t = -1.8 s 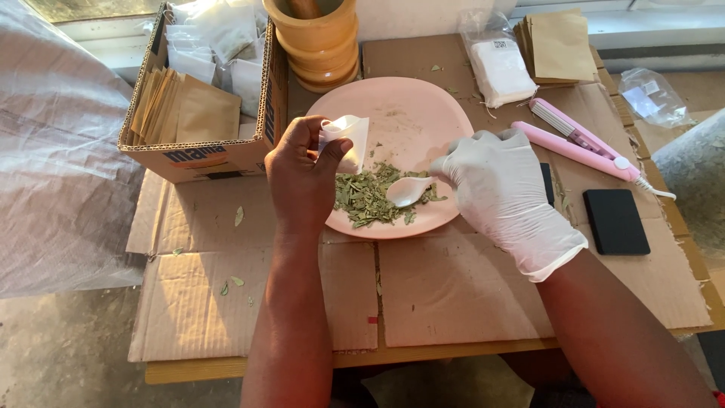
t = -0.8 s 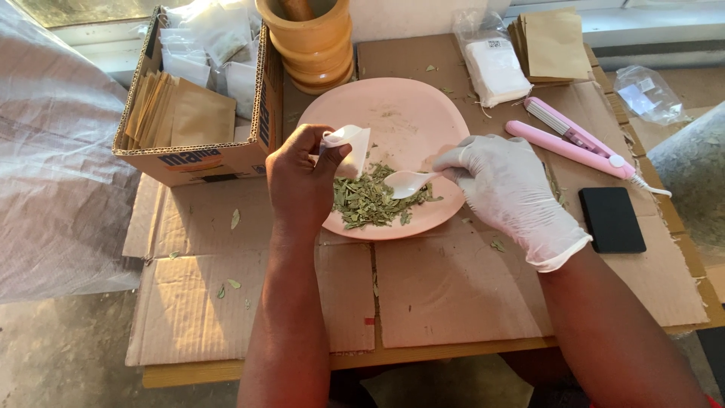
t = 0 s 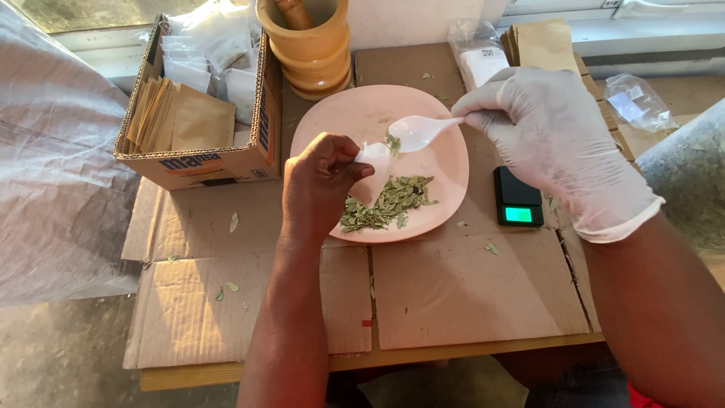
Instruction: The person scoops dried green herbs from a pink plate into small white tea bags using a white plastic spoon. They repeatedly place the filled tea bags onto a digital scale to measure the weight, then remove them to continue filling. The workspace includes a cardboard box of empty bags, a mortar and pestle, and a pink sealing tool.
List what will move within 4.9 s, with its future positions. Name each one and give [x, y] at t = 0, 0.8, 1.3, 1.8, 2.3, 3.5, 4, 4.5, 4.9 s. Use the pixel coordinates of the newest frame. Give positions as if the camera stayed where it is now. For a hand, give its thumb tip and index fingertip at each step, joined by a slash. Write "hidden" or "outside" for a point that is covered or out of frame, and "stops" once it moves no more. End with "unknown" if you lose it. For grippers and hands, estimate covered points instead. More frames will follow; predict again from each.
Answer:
white tea bag: [372, 172] [376, 174] [371, 173] [377, 162] [370, 158] [394, 159] [393, 164] [401, 170] [477, 165]
white plastic spoon: [428, 128] [413, 128] [409, 130] [378, 131] [377, 124] [408, 190] stops
left hand: [370, 167]/[356, 159] [372, 166]/[361, 149] [369, 161]/[354, 131] [364, 161]/[350, 127] [350, 151]/[344, 127] [372, 149]/[372, 141] [372, 148]/[374, 141] [379, 153]/[378, 143] [397, 159]/[384, 135]
right hand: [466, 118]/[453, 114] [450, 121]/[436, 116] [433, 118]/[424, 120] [458, 86]/[440, 124] [464, 86]/[440, 121] [404, 152]/[404, 147] [407, 148]/[405, 148] [415, 158]/[413, 151] [495, 146]/[491, 134]

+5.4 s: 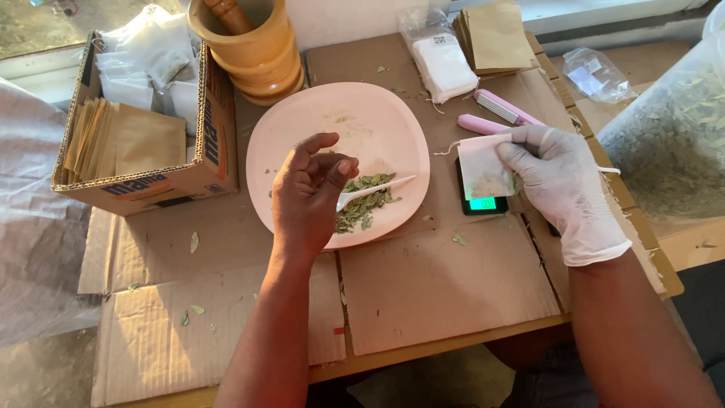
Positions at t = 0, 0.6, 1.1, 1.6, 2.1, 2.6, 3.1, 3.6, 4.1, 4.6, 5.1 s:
right hand: [494, 138]/[489, 163] [499, 142]/[482, 146] [497, 153]/[466, 129] [526, 137]/[520, 116] [530, 135]/[523, 113] [530, 136]/[522, 114] [531, 135]/[523, 114] [531, 134]/[523, 115] [529, 136]/[522, 115] [525, 136]/[520, 118] [501, 144]/[507, 128]

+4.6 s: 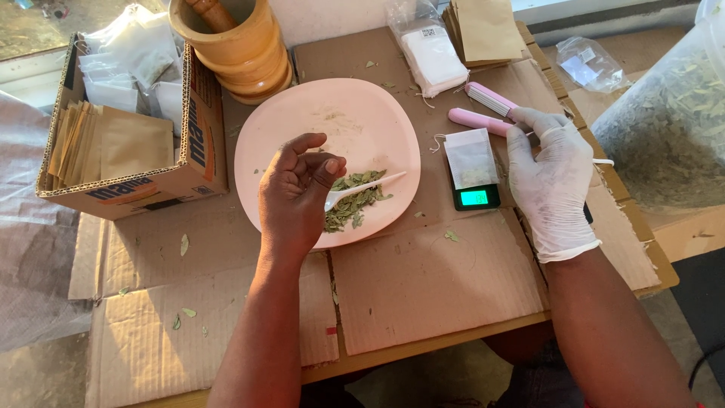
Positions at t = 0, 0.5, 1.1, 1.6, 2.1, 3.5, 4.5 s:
white tea bag: [470, 159] [470, 159] [470, 161] [395, 150] [305, 153] [320, 168] [328, 151]
white plastic spoon: [359, 187] [359, 187] [359, 187] [359, 187] [359, 187] [345, 135] [358, 146]
left hand: [338, 161]/[324, 141] [337, 164]/[326, 139] [337, 165]/[326, 141] [383, 186]/[354, 139] [309, 156]/[293, 142] [302, 170]/[310, 176] [299, 166]/[297, 140]
right hand: [516, 128]/[510, 110] [493, 137]/[498, 120] [475, 133]/[477, 106] [419, 118]/[424, 84] [354, 175]/[350, 171] [405, 112]/[375, 121] [371, 144]/[364, 145]

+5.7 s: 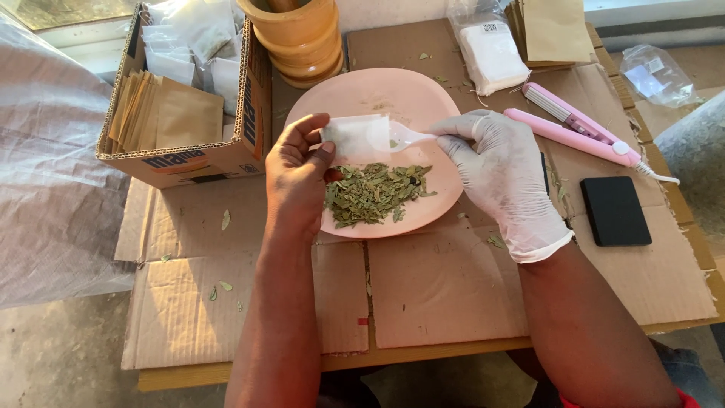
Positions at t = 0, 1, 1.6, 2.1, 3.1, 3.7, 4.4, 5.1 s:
white tea bag: [357, 137] [326, 110] [390, 124] [392, 142] [493, 142] [529, 162] stops
white plastic spoon: [410, 136] [395, 156] [406, 167] [414, 177] stops
left hand: [330, 145]/[325, 118] [307, 134]/[290, 103] [391, 157]/[377, 124] [380, 153]/[387, 159] [393, 156]/[394, 144] [397, 159]/[399, 149] stops
right hand: [439, 137]/[426, 133] [423, 154]/[418, 158] [416, 131]/[416, 120] [407, 137]/[409, 129] [513, 129]/[507, 122] [543, 146]/[521, 145] [572, 132]/[569, 122] [585, 131]/[577, 116]

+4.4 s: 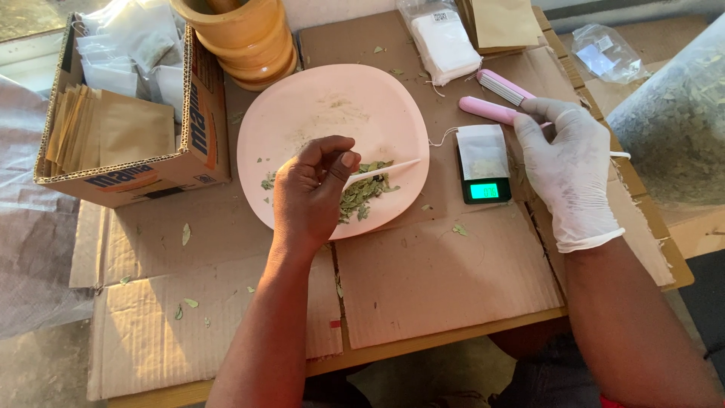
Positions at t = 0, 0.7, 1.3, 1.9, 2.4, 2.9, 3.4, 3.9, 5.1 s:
white tea bag: [483, 152] [483, 152] [483, 152] [483, 152] [483, 152] [483, 152] [476, 152] [443, 138] [307, 149]
white plastic spoon: [375, 172] [375, 172] [375, 172] [375, 172] [375, 172] [375, 172] [375, 172] [375, 172] [364, 135]
left hand: [352, 157]/[352, 146] [352, 157]/[352, 147] [353, 158]/[353, 148] [354, 158]/[354, 148] [354, 159]/[354, 148] [356, 160]/[356, 150] [352, 158]/[352, 147] [389, 177]/[365, 134] [295, 142]/[287, 137]
right hand: [522, 116]/[519, 106] [534, 114]/[525, 99] [533, 116]/[522, 104] [532, 117]/[522, 102] [530, 118]/[522, 104] [502, 129]/[472, 102] [476, 133]/[484, 111] [455, 117]/[462, 95] [403, 139]/[404, 130]

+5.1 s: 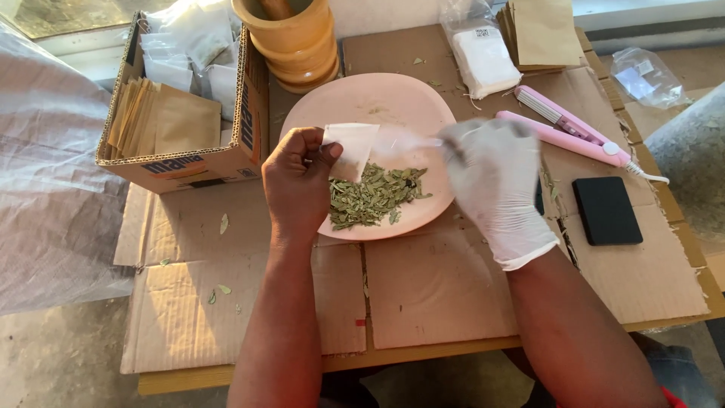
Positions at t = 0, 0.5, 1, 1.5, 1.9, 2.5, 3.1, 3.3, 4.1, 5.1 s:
white tea bag: [349, 151] [361, 156] [364, 161] [369, 138] [377, 145] [369, 143] [342, 137] [333, 131] [375, 132] [426, 154]
white plastic spoon: [402, 142] [409, 121] [396, 148] [409, 137] [415, 148] [410, 152] [404, 140] [406, 140] hidden hidden
left hand: [338, 143]/[330, 139] [347, 149]/[348, 148] [351, 150]/[360, 139] [344, 159]/[336, 116] [346, 157]/[346, 128] [342, 155]/[339, 125] [321, 147]/[310, 120] [313, 144]/[301, 118] [362, 150]/[339, 114] [396, 164]/[397, 156]
right hand: [440, 148]/[442, 140] [448, 118]/[444, 115] [426, 145]/[422, 142] [433, 141]/[431, 142] [429, 148]/[420, 150] [429, 154]/[416, 150] [439, 144]/[430, 140] [444, 145]/[434, 142] [390, 160]/[392, 148] [448, 136]/[439, 136]

